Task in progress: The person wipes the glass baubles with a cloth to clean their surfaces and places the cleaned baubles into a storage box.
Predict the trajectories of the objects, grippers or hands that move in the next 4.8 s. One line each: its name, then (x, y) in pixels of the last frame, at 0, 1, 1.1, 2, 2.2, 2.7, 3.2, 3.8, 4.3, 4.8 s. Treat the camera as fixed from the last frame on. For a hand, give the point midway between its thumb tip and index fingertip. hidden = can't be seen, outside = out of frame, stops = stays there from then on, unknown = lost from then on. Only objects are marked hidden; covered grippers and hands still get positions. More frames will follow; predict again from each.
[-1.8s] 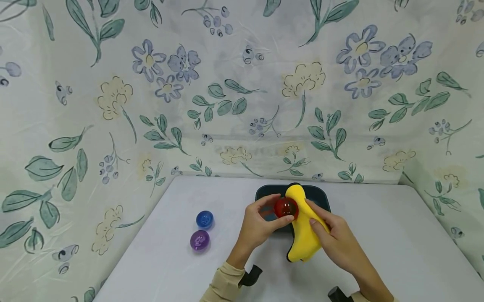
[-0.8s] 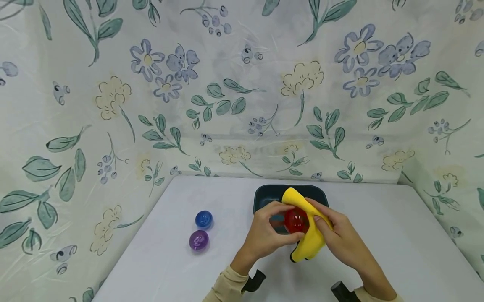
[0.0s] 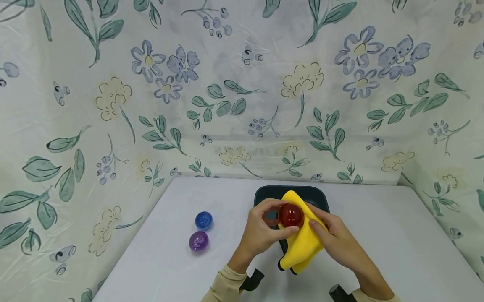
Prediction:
yellow cloth: (305, 235) (304, 229) (304, 229) (309, 224) (311, 227) (309, 231) (305, 233) (304, 231) (305, 226) (308, 224)

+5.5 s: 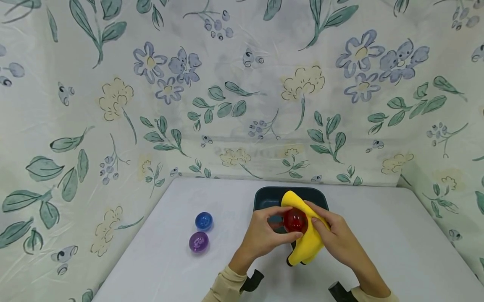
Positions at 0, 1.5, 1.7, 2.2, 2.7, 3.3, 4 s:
red glass bauble: (295, 221) (285, 212) (286, 212) (289, 217) (296, 223) (294, 222) (287, 214)
left hand: (284, 217) (275, 207) (275, 208) (280, 214) (287, 221) (285, 219) (276, 208)

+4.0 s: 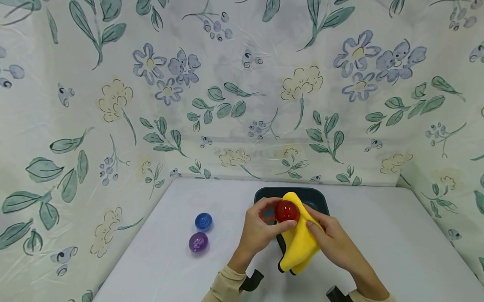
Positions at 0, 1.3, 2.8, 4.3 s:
red glass bauble: (287, 213) (295, 224) (287, 213) (294, 221)
yellow cloth: (302, 234) (310, 227) (303, 235) (309, 226)
left hand: (276, 208) (286, 222) (276, 206) (286, 218)

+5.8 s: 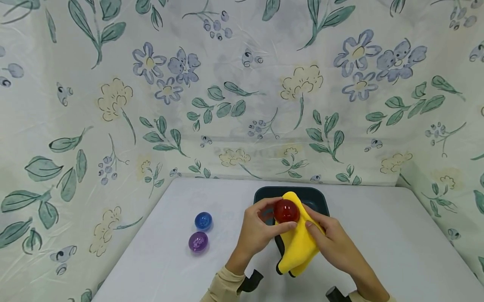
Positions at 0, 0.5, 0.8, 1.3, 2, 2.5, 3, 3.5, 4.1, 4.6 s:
red glass bauble: (286, 212) (282, 210) (284, 214) (289, 219) (294, 225) (294, 224) (291, 216) (287, 212) (288, 215) (294, 222)
yellow cloth: (301, 235) (301, 234) (302, 230) (305, 229) (310, 232) (309, 235) (304, 235) (305, 232) (307, 228) (309, 226)
left hand: (276, 208) (273, 206) (274, 211) (280, 217) (286, 221) (286, 220) (281, 211) (279, 207) (280, 213) (286, 221)

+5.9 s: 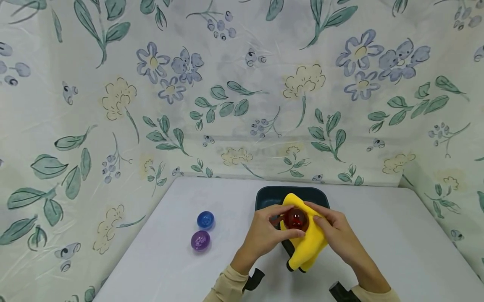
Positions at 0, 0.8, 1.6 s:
red glass bauble: (296, 221) (294, 216) (290, 207)
left hand: (287, 216) (282, 212) (277, 205)

